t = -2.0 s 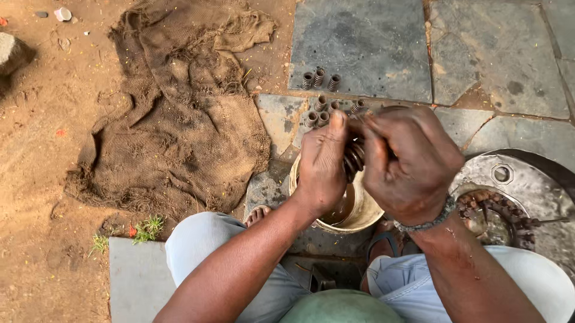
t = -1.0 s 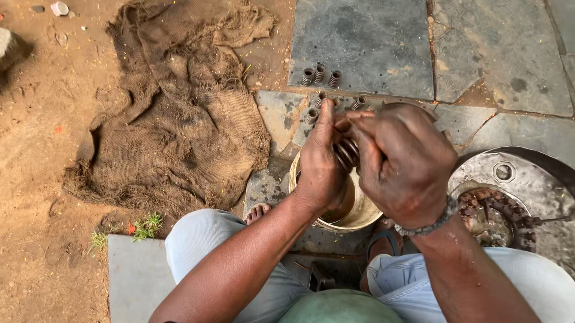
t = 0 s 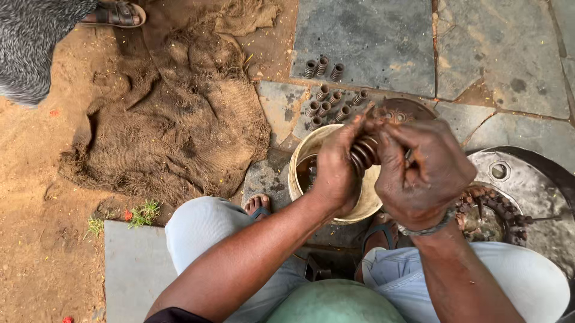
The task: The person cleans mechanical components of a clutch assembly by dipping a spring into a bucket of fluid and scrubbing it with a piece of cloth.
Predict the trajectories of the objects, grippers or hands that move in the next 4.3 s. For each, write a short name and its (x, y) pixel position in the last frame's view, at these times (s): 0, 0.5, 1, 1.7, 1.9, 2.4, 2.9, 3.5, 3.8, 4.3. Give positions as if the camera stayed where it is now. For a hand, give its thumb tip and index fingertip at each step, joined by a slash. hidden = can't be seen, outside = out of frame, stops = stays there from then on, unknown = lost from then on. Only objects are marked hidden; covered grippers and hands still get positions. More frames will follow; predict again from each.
dark metal coil spring: (362, 155) (350, 135) (364, 136) (367, 153) (369, 151) (352, 159) (360, 151) (361, 151) (353, 152) (358, 149)
small brown scrubbing cloth: (374, 126) (372, 145) (393, 139) (387, 135) hidden hidden hidden (383, 164) (379, 166) (385, 157)
left hand: (345, 116)/(374, 126) (328, 109)/(363, 111) (337, 106)/(379, 113) (350, 105)/(386, 127) (342, 101)/(383, 126) (336, 111)/(372, 133) (354, 119)/(368, 124) (348, 118)/(367, 122) (343, 116)/(364, 124) (346, 113)/(369, 124)
right hand: (386, 142)/(393, 141) (372, 155)/(374, 152) (399, 147)/(403, 142) (391, 138)/(392, 138) (382, 155)/(382, 155) (374, 161)/(367, 156) (375, 162)/(375, 159) (389, 163)/(385, 162) (389, 171)/(381, 166) (396, 160)/(397, 156)

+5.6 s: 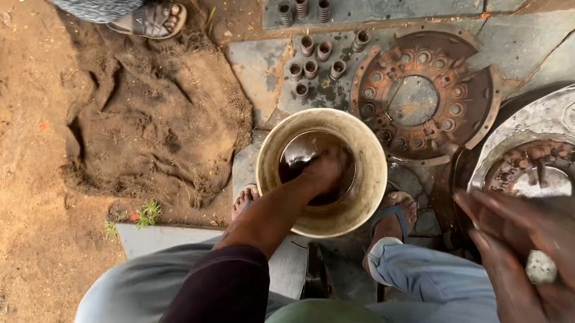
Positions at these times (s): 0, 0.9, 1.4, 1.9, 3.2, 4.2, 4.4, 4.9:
dark metal coil spring: hidden (353, 147) (325, 176) (296, 164) (306, 153) (321, 168) (332, 179) (326, 163)
small brown scrubbing cloth: (467, 203) (454, 161) hidden hidden (324, 179) (346, 184) (355, 173) (342, 170)
left hand: (340, 160)/(334, 153) (357, 180)/(350, 129) (337, 214)/(329, 155) (297, 193)/(296, 134) (315, 156)/(306, 129) (340, 187)/(327, 156) (349, 205)/(335, 171) (322, 192)/(315, 154)
right hand: (457, 213)/(459, 170) (447, 180)/(460, 163) (328, 171)/(324, 163) (321, 170)/(316, 162) (318, 196)/(316, 177) (337, 217)/(342, 166) (343, 200)/(344, 156) (348, 178)/(345, 153)

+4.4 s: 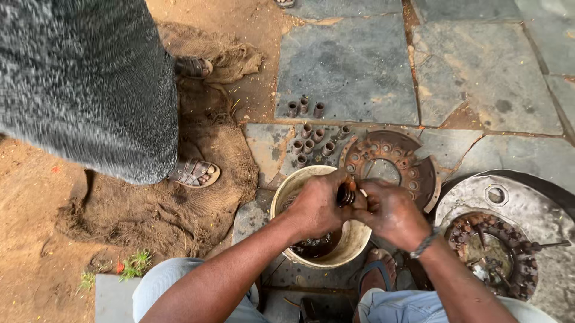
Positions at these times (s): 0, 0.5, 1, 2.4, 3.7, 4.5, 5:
small brown scrubbing cloth: (358, 197) (348, 196) (341, 194) hidden hidden (349, 193) hidden
left hand: (358, 213)/(348, 190) (332, 214)/(326, 188) (328, 212)/(322, 208) (329, 211)/(328, 208) (328, 193)/(325, 192) (342, 213)/(332, 208) (334, 217)/(327, 218)
right hand: (350, 216)/(350, 187) (352, 203)/(351, 183) (351, 195)/(347, 187) (345, 221)/(353, 207) (340, 206)/(347, 195) (351, 194)/(353, 187) (349, 198)/(349, 198)

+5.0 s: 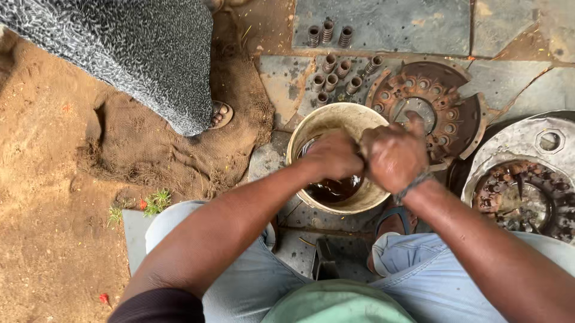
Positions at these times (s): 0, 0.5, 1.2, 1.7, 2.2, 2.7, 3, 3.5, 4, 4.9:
dark metal coil spring: (361, 153) (361, 154) (360, 157) (364, 161) (361, 160) (355, 161) (349, 153) (353, 158) (349, 165) hidden
left hand: (352, 167)/(344, 169) (348, 181)/(344, 178) (346, 156)/(341, 148) (347, 152)/(348, 146) (345, 155)/(346, 149) (341, 164)/(339, 153) (355, 180)/(346, 175) (348, 170)/(343, 161) (342, 180)/(339, 162) (353, 160)/(348, 153)
right hand: (370, 147)/(370, 147) (357, 153)/(353, 150) (354, 173)/(359, 162) (355, 173)/(369, 161) (366, 172)/(365, 163) (357, 176)/(360, 166) (371, 153)/(367, 148) (363, 178)/(380, 167) (352, 179)/(365, 165) (357, 190)/(366, 186)

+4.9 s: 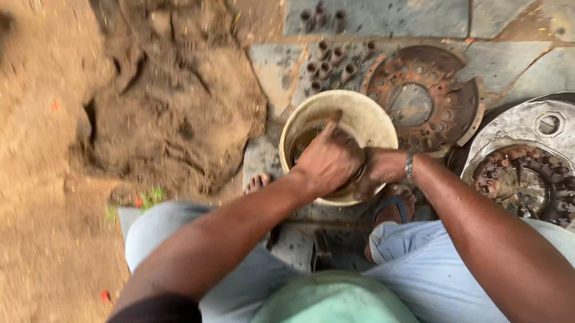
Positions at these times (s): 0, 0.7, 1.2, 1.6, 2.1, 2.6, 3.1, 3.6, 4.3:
dark metal coil spring: hidden (355, 134) (362, 132) (362, 125) (360, 131) (354, 128) (368, 146) (362, 144) (354, 141)
small brown scrubbing cloth: hidden (380, 136) (394, 128) (401, 121) (406, 122) (400, 148) (409, 157) (393, 141) (365, 141)
left hand: (348, 158)/(343, 151) (370, 165)/(362, 149) (376, 158)/(361, 135) (375, 151)/(350, 120) (377, 154)/(362, 118) (381, 146)/(373, 120) (389, 166)/(384, 136) (369, 158)/(364, 136) (348, 148)/(353, 130)
right hand: (352, 189)/(361, 185) (372, 147)/(375, 121) (378, 160)/(371, 118) (392, 141)/(384, 105) (406, 137)/(396, 98) (395, 168)/(371, 117) (399, 179)/(376, 133) (395, 154)/(382, 143) (365, 170)/(359, 150)

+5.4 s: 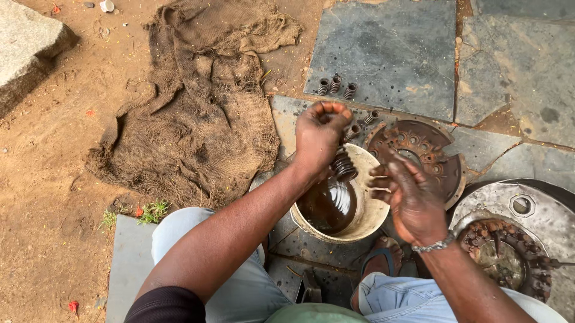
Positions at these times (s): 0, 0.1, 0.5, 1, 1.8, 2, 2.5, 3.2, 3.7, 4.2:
dark metal coil spring: (342, 165) (355, 164) (351, 153) (342, 144) (360, 151) (362, 150) (368, 147) (358, 147) (360, 156) (363, 152)
small brown scrubbing cloth: (388, 161) (379, 162) (379, 147) (348, 173) (364, 176) (359, 176) (362, 172) (352, 181) (354, 192) (356, 178)
left hand: (357, 121)/(351, 114) (362, 114)/(355, 106) (348, 116)/(352, 124) (344, 105)/(345, 108) (358, 110)/(365, 115) (360, 114)/(362, 116) (365, 122)/(360, 120) (364, 122)/(365, 112) (374, 123)/(377, 111) (368, 124)/(360, 121)
right hand: (393, 165)/(380, 152) (381, 169)/(371, 157) (379, 160)/(375, 144) (348, 190)/(348, 162) (355, 188)/(363, 188) (350, 204)/(358, 187) (346, 205)/(360, 183) (336, 204)/(341, 191) (348, 221)/(349, 192) (347, 200)/(355, 177)

